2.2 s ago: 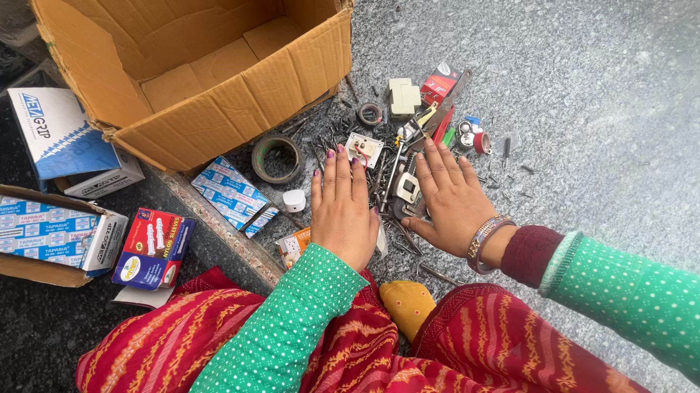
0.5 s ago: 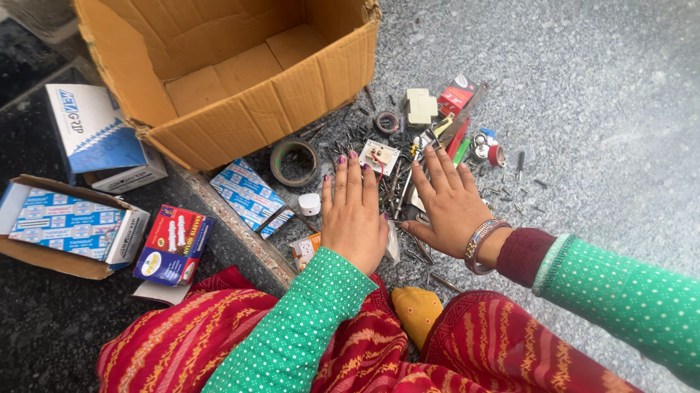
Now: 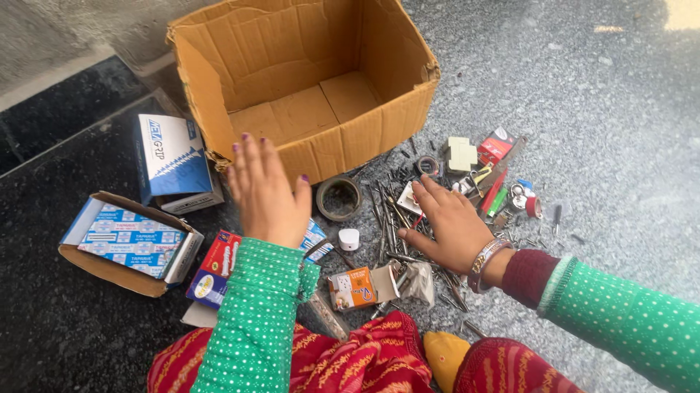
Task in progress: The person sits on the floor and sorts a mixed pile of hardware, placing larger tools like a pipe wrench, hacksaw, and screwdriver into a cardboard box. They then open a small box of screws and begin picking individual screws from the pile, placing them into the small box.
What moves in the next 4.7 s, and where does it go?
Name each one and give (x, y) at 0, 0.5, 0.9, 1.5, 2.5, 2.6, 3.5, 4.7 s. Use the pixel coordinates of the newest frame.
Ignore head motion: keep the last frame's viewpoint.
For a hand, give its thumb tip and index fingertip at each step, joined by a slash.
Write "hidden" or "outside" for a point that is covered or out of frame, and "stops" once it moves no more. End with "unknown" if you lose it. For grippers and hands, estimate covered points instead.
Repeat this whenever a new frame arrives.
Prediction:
large brown cardboard box: (301, 96) (290, 85) (293, 97) (280, 104) (302, 95) (300, 95) (278, 114) (267, 134)
left hand: (301, 176)/(261, 136) (291, 181)/(285, 176) (350, 177)/(347, 155) (280, 178)/(260, 168) (279, 170)/(259, 157) (288, 181)/(270, 169) (312, 179)/(299, 176) (399, 229)/(408, 208)
right hand: (403, 234)/(417, 183) (322, 146)/(347, 157) (361, 132)/(369, 135) (365, 108)/(374, 92) (400, 128)/(402, 77) (393, 127)/(393, 74) (367, 145)/(382, 70) (397, 210)/(389, 173)

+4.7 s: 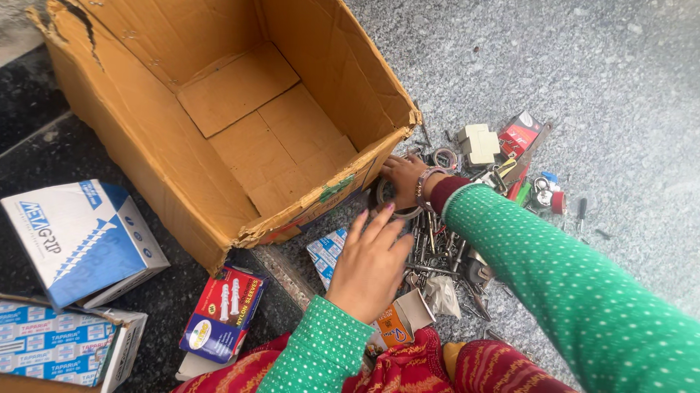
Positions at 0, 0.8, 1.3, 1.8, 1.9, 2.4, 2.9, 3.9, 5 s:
red-handled pipe wrench: (498, 224) (498, 224) (498, 224) (498, 224) (498, 224) (510, 222) (512, 226) (506, 227) (500, 246)
left hand: (396, 261)/(407, 236) (366, 274)/(358, 232) (409, 275)/(413, 232) (453, 294)/(464, 259) (454, 295)/(463, 259) (455, 291)/(464, 257) (454, 288)/(462, 255) (455, 291)/(464, 259) (461, 252)/(467, 253)
right hand: (389, 210)/(378, 166) (394, 251)/(379, 203) (486, 225)/(484, 214) (492, 254)/(469, 243) (485, 252)/(474, 244) (490, 267)/(472, 257) (500, 267)/(495, 261) (515, 284)/(477, 263) (496, 284)/(461, 246)

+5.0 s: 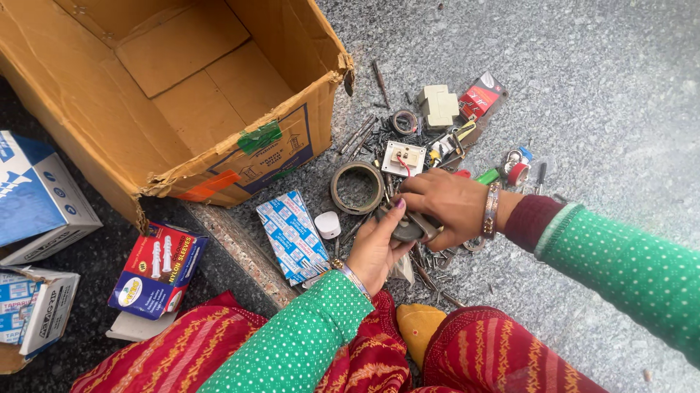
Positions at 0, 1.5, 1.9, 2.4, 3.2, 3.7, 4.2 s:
red-handled pipe wrench: (437, 202) outside outside outside outside outside outside
left hand: (398, 209)/(409, 212) (150, 105)/(76, 51) (142, 92)/(48, 33) (138, 96)/(52, 40) (126, 86)/(43, 36) (144, 95)/(66, 51) (151, 102)/(82, 77)
right hand: (434, 241)/(398, 203) (181, 30)/outside (165, 37)/(136, 24) (182, 31)/(150, 15) (177, 51)/outside (171, 47)/(188, 48) (184, 18)/(198, 18)

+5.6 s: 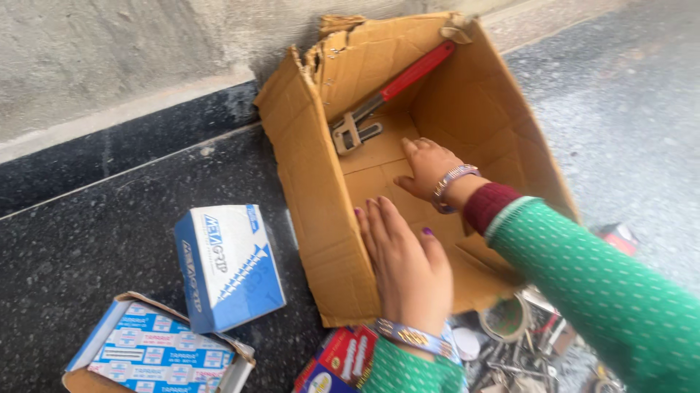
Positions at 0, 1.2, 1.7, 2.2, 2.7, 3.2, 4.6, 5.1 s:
long flat rusty metal file: hidden (606, 335) (606, 335) (606, 335) (622, 334) (686, 339) (417, 133) (412, 129)
left hand: (426, 233)/(378, 199) outside/(585, 361) outside/(565, 379) outside/(561, 355) outside/(570, 353) (576, 368)/(580, 323) (454, 281)/(412, 243) (458, 280)/(412, 241)
right hand: (397, 182)/(407, 139) outside/(576, 375) (544, 380)/(529, 354) (535, 364)/(534, 361) (566, 385)/(563, 372) (682, 330)/(681, 324) (479, 87)/(483, 88) (480, 84)/(476, 88)

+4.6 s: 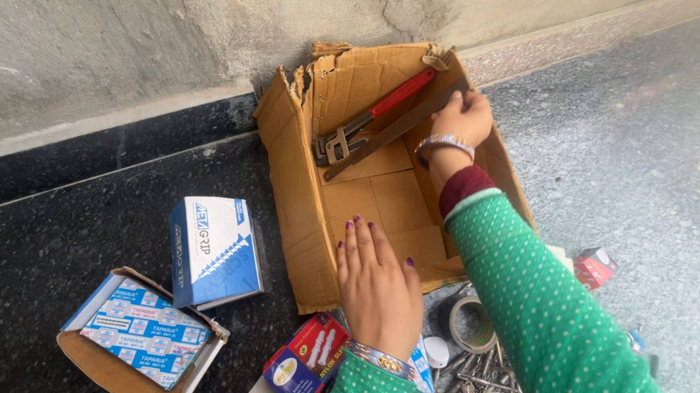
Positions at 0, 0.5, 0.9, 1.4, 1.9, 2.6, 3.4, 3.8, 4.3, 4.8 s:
dark steel chisel: (522, 366) (522, 366) (522, 366) (522, 366) (522, 366) (522, 366) (522, 366) (538, 362) (549, 364) (545, 357)
left hand: (405, 261)/(368, 222) (406, 258)/(368, 219) (405, 259)/(369, 221) (407, 259)/(372, 219) (422, 264)/(390, 220) (523, 391)/(536, 343) (510, 385)/(524, 344) (509, 375)/(523, 336) (505, 371)/(514, 334) (506, 368)/(514, 329)
right hand: (458, 91)/(462, 93) (462, 90)/(460, 95) (450, 79)/(450, 83) (423, 100)/(427, 103) (429, 191)/(436, 160) outside/(599, 379) (499, 389)/(494, 377) (503, 390)/(501, 384) (510, 391)/(496, 376) (542, 366)/(545, 350)

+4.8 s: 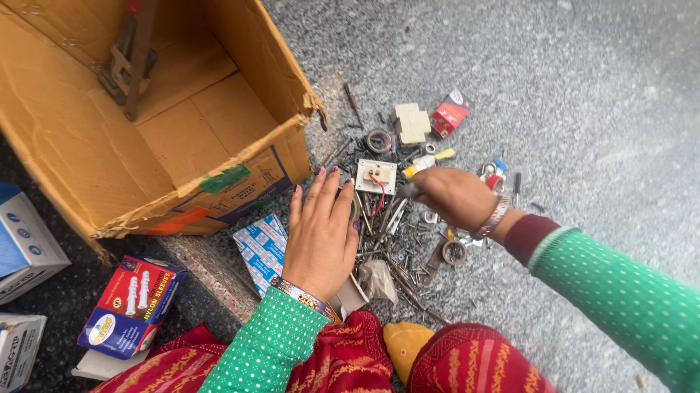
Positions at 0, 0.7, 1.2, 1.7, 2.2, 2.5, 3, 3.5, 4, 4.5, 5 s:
dark steel chisel: (410, 191) outside outside (182, 10) (175, 4) outside outside (143, 27) stops
left hand: (352, 227)/(347, 185) (87, 207)/(32, 168) (116, 191)/(63, 157) (102, 179)/(53, 146) (106, 180)/(63, 148) (110, 181)/(67, 150) (112, 179)/(74, 149) (112, 178)/(61, 142) (220, 205)/(137, 148) (322, 253)/(303, 201) (349, 272)/(347, 235)
right hand: (420, 199)/(416, 183) outside outside outside outside outside outside (121, 44)/(148, 15) (279, 186)/(234, 116) (427, 260)/(405, 209) (459, 286)/(437, 243)

